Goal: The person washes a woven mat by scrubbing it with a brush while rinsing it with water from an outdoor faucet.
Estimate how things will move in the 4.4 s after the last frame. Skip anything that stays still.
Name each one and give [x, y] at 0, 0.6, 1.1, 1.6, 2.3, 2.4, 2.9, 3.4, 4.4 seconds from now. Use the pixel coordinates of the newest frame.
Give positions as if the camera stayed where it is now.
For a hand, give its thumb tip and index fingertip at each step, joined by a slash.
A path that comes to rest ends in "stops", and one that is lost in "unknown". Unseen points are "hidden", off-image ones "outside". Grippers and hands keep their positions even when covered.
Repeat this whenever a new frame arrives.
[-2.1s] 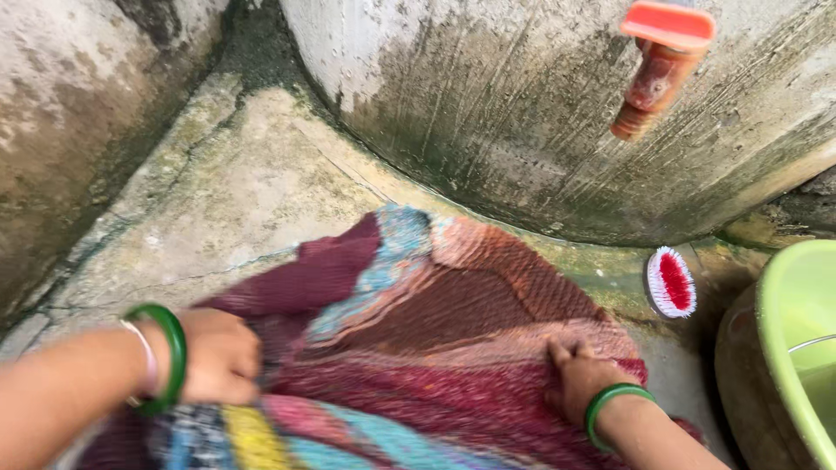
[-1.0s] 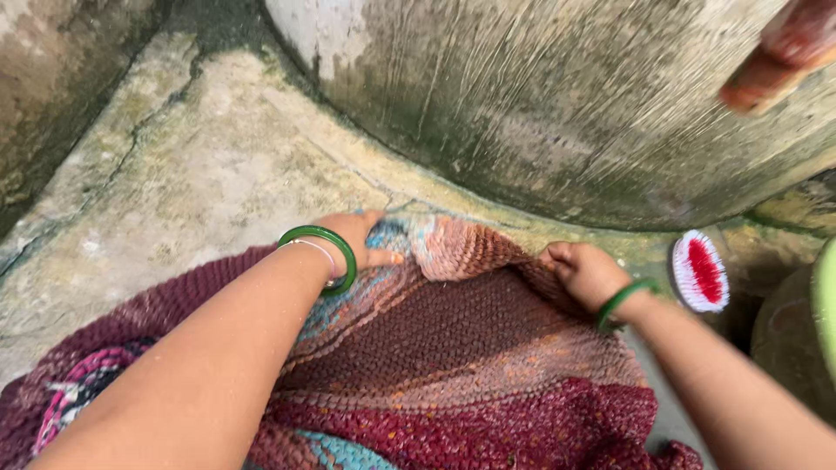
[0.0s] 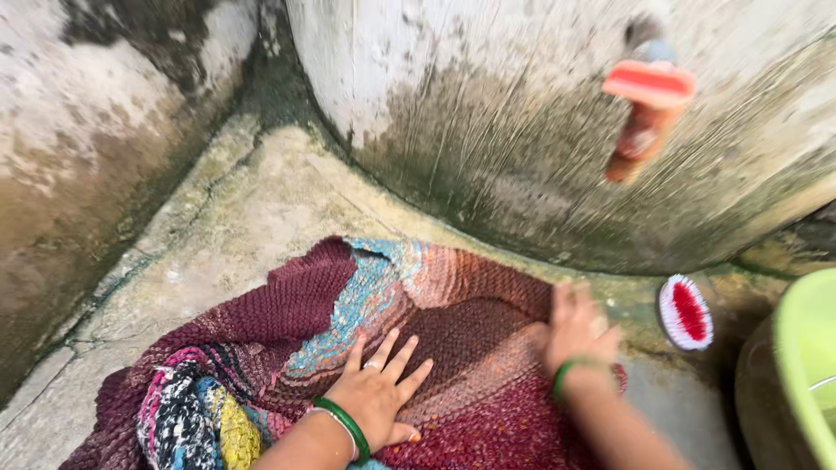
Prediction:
multicolored woven mat: [366, 372] [366, 375] [366, 375] [378, 325] stops
oval scrub brush with red and white bristles: [686, 312] [686, 312] [686, 312] [686, 312] [686, 312] [675, 279] [635, 276] [485, 336] [495, 301]
left hand: [415, 440]/[427, 362] [411, 456]/[418, 372] [420, 412]/[417, 357] [430, 227]/[421, 169] [418, 350]/[413, 286] [418, 344]/[413, 282] [416, 336]/[410, 277] [414, 334]/[408, 278] [384, 350]/[374, 296]
right hand: [530, 326]/[563, 281] [514, 387]/[547, 337] [510, 382]/[535, 341] [550, 249]/[569, 215] [615, 279]/[652, 260] [646, 281]/[699, 259] [602, 287]/[646, 265] [511, 327]/[509, 316] [484, 314]/[494, 268]

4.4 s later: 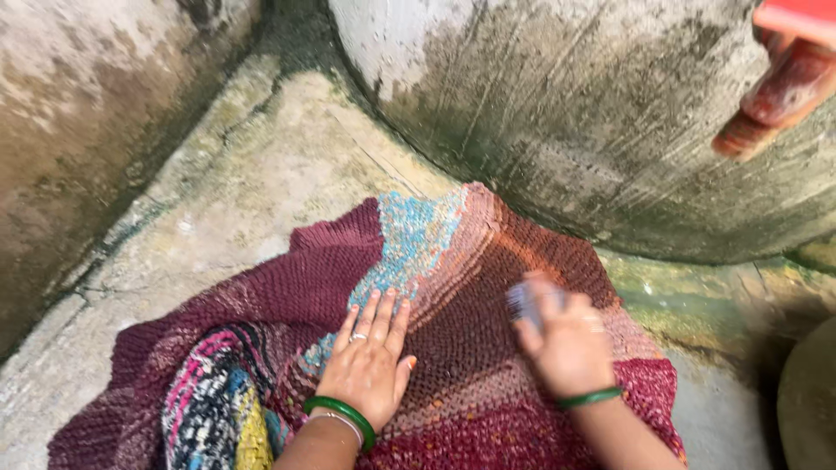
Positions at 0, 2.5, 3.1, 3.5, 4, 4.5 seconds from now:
oval scrub brush with red and white bristles: [538, 313] [548, 312] [549, 273] [549, 249] [550, 273] [489, 306]
orange-red faucet handle: [799, 16] outside [803, 26] [803, 26] [803, 26] hidden
left hand: [410, 357]/[402, 297] outside [607, 109]/[638, 120] [490, 300]/[473, 275] [408, 395]/[381, 303] [411, 396]/[382, 303]
right hand: [520, 324]/[535, 274] [529, 321]/[564, 275] [584, 222]/[556, 218] [564, 217]/[539, 224] [540, 294]/[552, 294] [490, 322]/[482, 272]

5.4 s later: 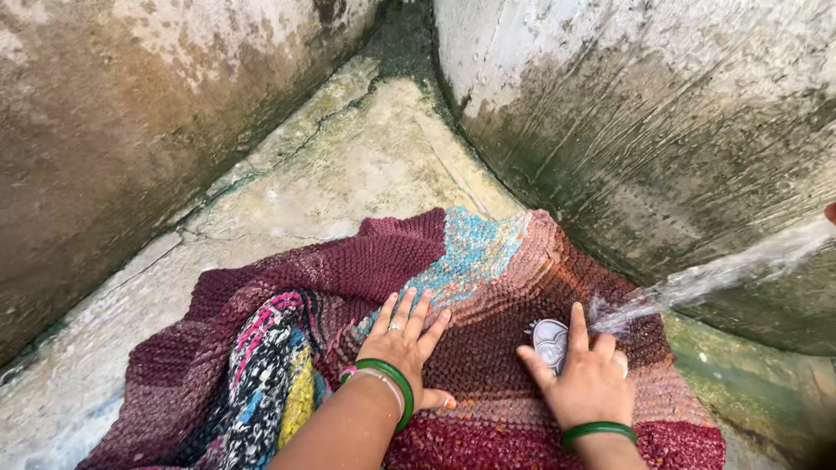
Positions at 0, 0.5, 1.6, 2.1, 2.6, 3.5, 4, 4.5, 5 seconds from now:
oval scrub brush with red and white bristles: [555, 350] [566, 335] [490, 383] [540, 401] [561, 402] [627, 371] [668, 398] [693, 385] [679, 378]
left hand: [453, 404]/[444, 310] [452, 412]/[445, 312] [453, 399]/[449, 305] [505, 388]/[511, 326] [516, 393]/[527, 333] [502, 400]/[513, 340] [507, 403]/[518, 343] [510, 398]/[520, 337] [506, 394]/[518, 333]
right hand: [526, 355]/[583, 309] [543, 337]/[581, 314] [484, 402]/[506, 339] [530, 431]/[550, 366] [559, 424]/[586, 375] [607, 361]/[670, 340] [649, 395]/[691, 377] [666, 377]/[710, 363] [662, 376]/[694, 353]

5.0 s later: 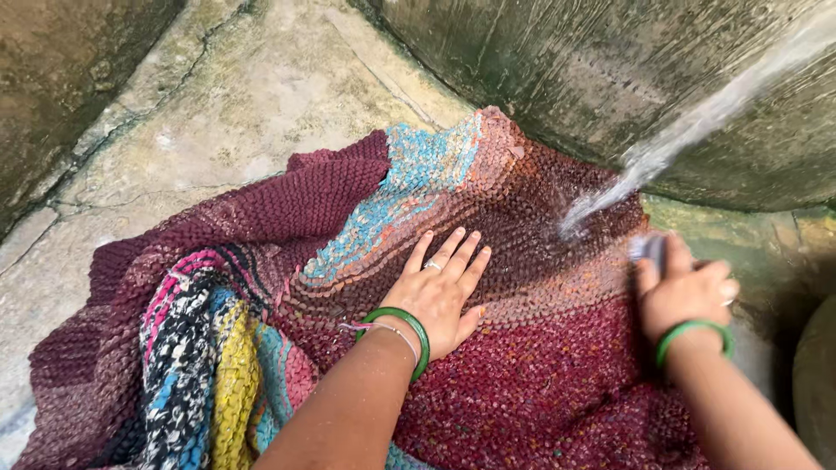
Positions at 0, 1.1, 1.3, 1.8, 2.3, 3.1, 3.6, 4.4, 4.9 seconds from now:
multicolored woven mat: [372, 307] [372, 307] [372, 307] [384, 310] [374, 336] [400, 299] [442, 304] [446, 263] [441, 271]
oval scrub brush with red and white bristles: [657, 261] [609, 235] [588, 224] [615, 242] [684, 373] [577, 232] [641, 205] [618, 240] [550, 280]
left hand: [481, 311]/[486, 246] [486, 316]/[487, 254] [483, 316]/[485, 253] [484, 323]/[490, 261] [502, 419]/[513, 372] [369, 209]/[343, 185] [335, 216]/[296, 192] [492, 316]/[479, 265] [449, 294]/[447, 289]
right hand: [639, 262]/[671, 233] [591, 241]/[625, 207] [565, 225]/[606, 215] [605, 247]/[635, 211] [659, 375]/[707, 344] [543, 241]/[590, 178] [611, 210]/[694, 157] [591, 262]/[642, 201] [544, 289]/[568, 264]

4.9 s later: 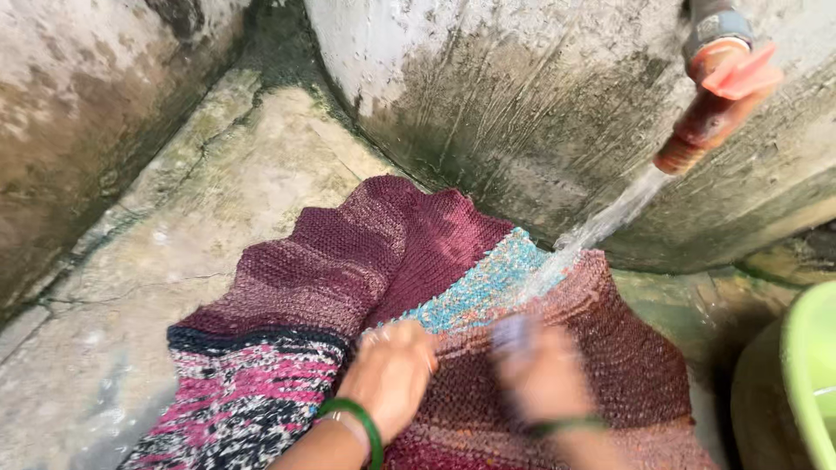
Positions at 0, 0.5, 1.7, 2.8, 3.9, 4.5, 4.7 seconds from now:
multicolored woven mat: [418, 346] [404, 345] [404, 345] [404, 345] [409, 353] [407, 349] [396, 341]
oval scrub brush with red and white bristles: [516, 345] [598, 307] [535, 273] [619, 314] [549, 322] [543, 278] [554, 346]
left hand: [428, 364]/[427, 360] [440, 355]/[427, 290] [435, 355]/[426, 300] [435, 355]/[426, 301] [462, 380]/[453, 353] [456, 389]/[439, 384] [502, 355]/[502, 308]
right hand: [511, 354]/[530, 329] [559, 303]/[603, 291] [512, 269]/[548, 255] [583, 304]/[628, 304] [527, 332]/[563, 305] [530, 300]/[560, 281] [537, 349]/[567, 313]

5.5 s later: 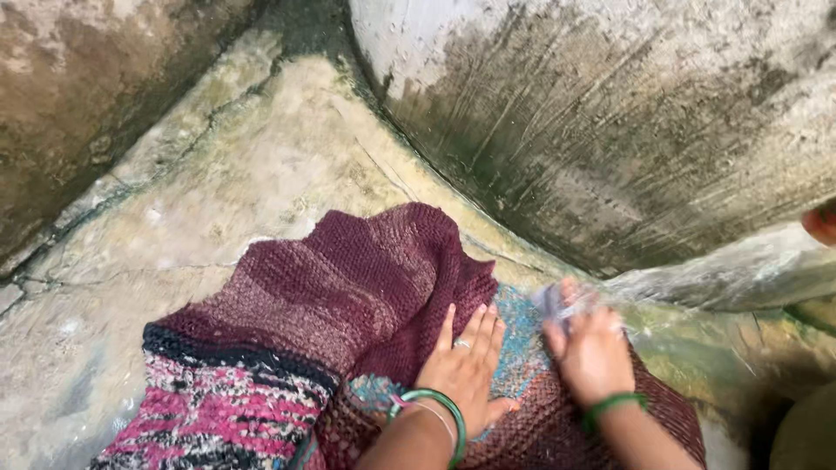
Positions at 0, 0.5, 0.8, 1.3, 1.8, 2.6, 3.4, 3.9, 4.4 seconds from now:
multicolored woven mat: [385, 359] [385, 359] [385, 359] [385, 359] [385, 359] [396, 352] [466, 411] [481, 419] [487, 454]
oval scrub brush with red and white bristles: [562, 311] [566, 278] [562, 322] [563, 320] [604, 321] [535, 321] [669, 362] [569, 309] [566, 316]
left hand: [516, 407]/[498, 318] [513, 394]/[490, 311] [514, 392]/[491, 308] [523, 390]/[499, 307] [521, 387]/[499, 308] [509, 401]/[521, 362] [511, 388]/[495, 330] [389, 338]/[348, 305] [331, 374]/[285, 352]
right hand: [543, 325]/[564, 280] [544, 293]/[577, 257] [549, 353]/[578, 313] [552, 345]/[583, 307] [576, 331]/[613, 302] [512, 303]/[534, 269] [667, 373]/[687, 343] [561, 280]/[551, 294] [597, 279]/[557, 278]

